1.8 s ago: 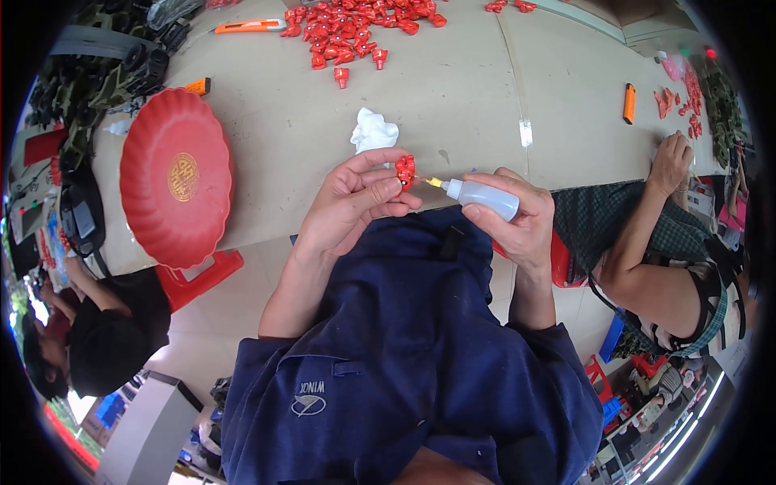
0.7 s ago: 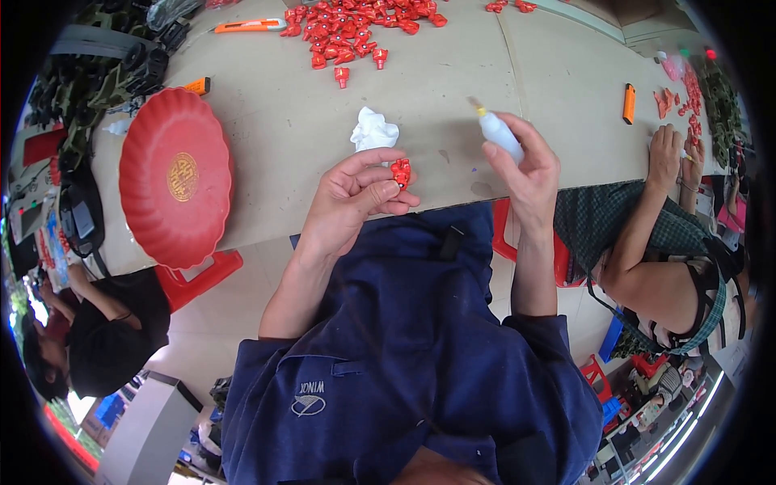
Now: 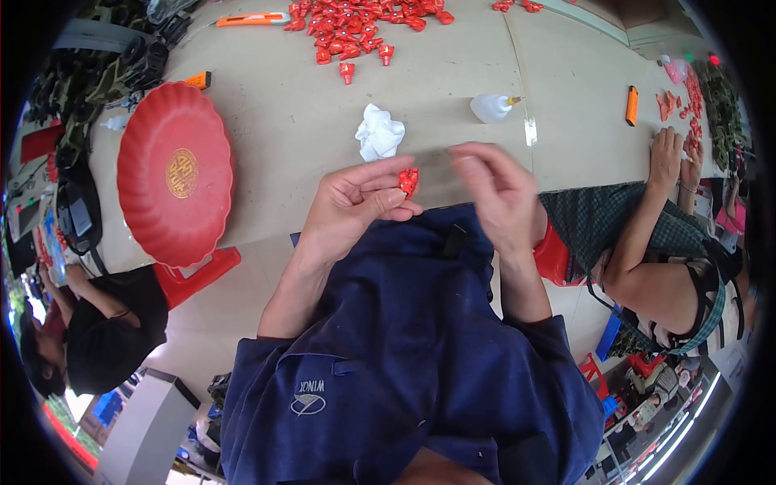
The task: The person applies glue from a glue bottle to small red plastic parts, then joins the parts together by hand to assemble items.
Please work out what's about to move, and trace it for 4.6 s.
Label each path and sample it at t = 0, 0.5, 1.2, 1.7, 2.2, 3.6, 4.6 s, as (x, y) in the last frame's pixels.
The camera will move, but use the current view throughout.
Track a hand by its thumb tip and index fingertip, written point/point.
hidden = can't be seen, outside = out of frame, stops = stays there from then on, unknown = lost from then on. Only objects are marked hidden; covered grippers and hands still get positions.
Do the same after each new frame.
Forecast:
crumpled white tissue: (380, 132) (380, 132) (376, 147) (380, 173) (420, 127) stops
red plastic figurine: (409, 182) (415, 184) (361, 172) (367, 171) (373, 169) (401, 185) (399, 191)
left hand: (401, 192)/(405, 153) (406, 194)/(407, 144) (357, 184)/(359, 152) (368, 184)/(363, 154) (372, 181)/(370, 144) (382, 186)/(383, 174) (382, 191)/(385, 180)
right hand: (468, 159)/(470, 148) (428, 166)/(419, 173) (393, 142)/(379, 120) (376, 173)/(373, 151) (423, 139)/(434, 112) (416, 195)/(406, 174) (416, 203)/(406, 181)

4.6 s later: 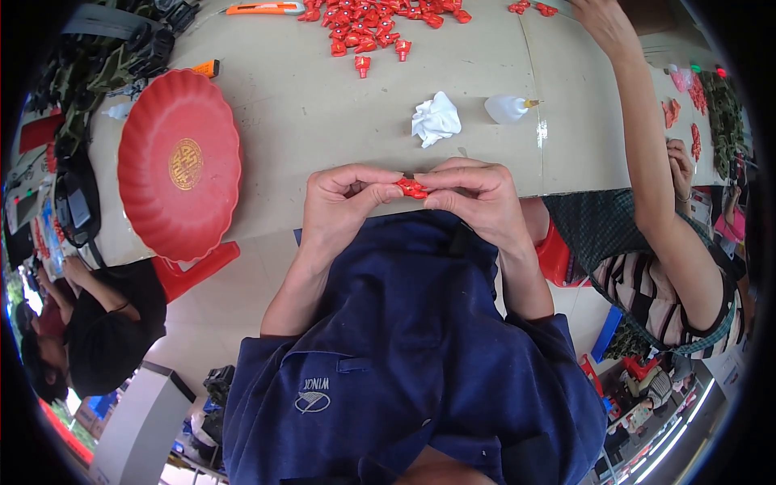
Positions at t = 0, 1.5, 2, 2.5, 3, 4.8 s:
crumpled white tissue: (435, 119) (435, 119) (435, 119) (429, 122) (418, 181) (418, 131)
red plastic figurine: (411, 188) (405, 168) (402, 187) (393, 186) (397, 178) (409, 179)
left hand: (394, 187)/(397, 176) (391, 177)/(387, 144) (413, 215)/(394, 150) (406, 210)/(383, 152) (408, 203)/(393, 155) (415, 204)/(400, 151)
right hand: (428, 201)/(419, 178) (420, 187)/(416, 162) (426, 198)/(415, 182) (431, 130)/(432, 115) (408, 190)/(406, 165) (429, 197)/(434, 183)

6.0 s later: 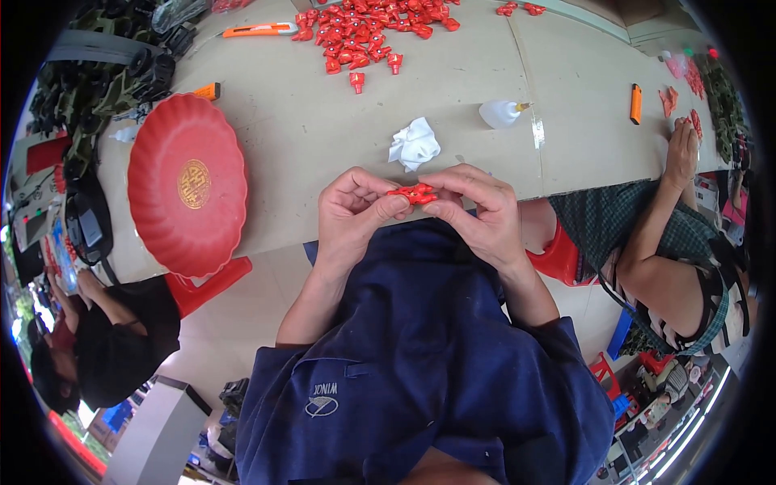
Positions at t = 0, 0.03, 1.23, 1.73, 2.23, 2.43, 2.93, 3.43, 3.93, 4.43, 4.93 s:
glue bottle with yellow nozzle: (500, 113) (500, 113) (500, 113) (500, 113) (500, 113) (500, 113) (500, 113) (500, 113) (512, 138) (489, 197) (481, 200)
red plastic figurine: (415, 194) (416, 194) (422, 205) (422, 205) (441, 201) (521, 178) outside outside hidden hidden hidden
red plastic head part: (356, 81) (356, 81) (356, 81) (356, 81) (356, 81) (356, 81) (356, 81) (356, 81) (386, 118) (386, 167) (398, 174)
left hand: (398, 196)/(388, 190) (398, 197)/(389, 191) (405, 209)/(396, 202) (403, 211)/(396, 203) (414, 213)/(410, 205) (415, 213)/(413, 197) (394, 192)/(395, 186) (358, 116)/(345, 108) (388, 125)/(385, 110) (371, 165)/(401, 153) (377, 170)/(402, 161)
right hand: (430, 203)/(426, 179) (430, 204)/(426, 180) (434, 215)/(430, 193) (435, 212)/(429, 194) (444, 210)/(444, 189) (512, 189)/(511, 176) outside (503, 152)/(515, 100) (495, 148)/(505, 119) (461, 212)/(478, 169) (456, 214)/(469, 173)

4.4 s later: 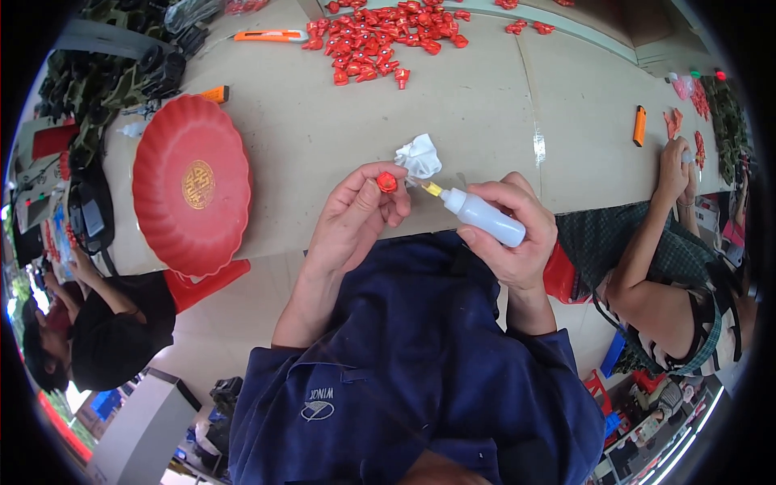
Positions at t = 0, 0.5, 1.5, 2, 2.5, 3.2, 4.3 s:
glue bottle with yellow nozzle: (485, 217) (477, 219) (476, 221) (480, 214) (480, 215) (479, 216) (496, 153)
red plastic head part: (387, 182) (398, 189) (402, 188) (405, 188) (399, 187) stops
left hand: (372, 179)/(402, 169) (378, 184)/(403, 177) (382, 182)/(409, 177) (387, 184)/(408, 177) (383, 186)/(401, 175) (383, 192)/(389, 175) (380, 185)/(393, 174)
right hand: (457, 230)/(476, 189) (453, 232)/(467, 192) (452, 231)/(465, 195) (457, 224)/(471, 188) (457, 222)/(472, 190) (457, 226)/(471, 192) (474, 165)/(483, 134)

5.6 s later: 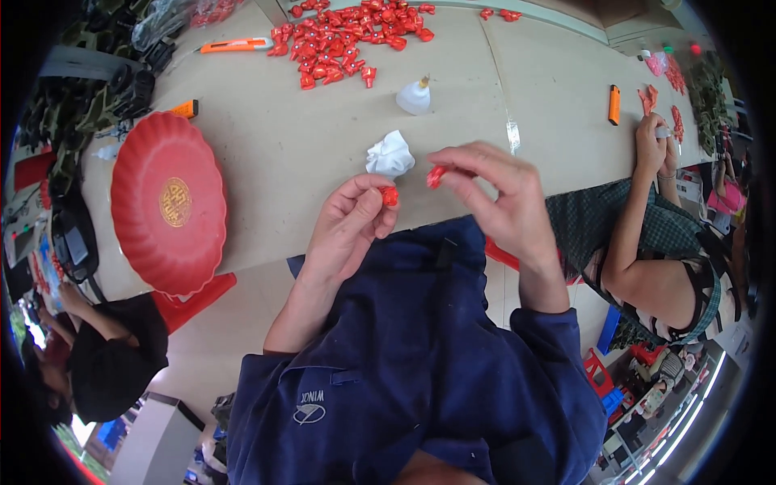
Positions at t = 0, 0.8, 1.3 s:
red plastic body part: (435, 177) (403, 211) (405, 207)
left hand: (370, 190)/(387, 185) (383, 207)/(391, 199) (387, 214)/(391, 198)
right hand: (451, 171)/(440, 154) (423, 207)/(412, 192) (420, 208)/(414, 192)

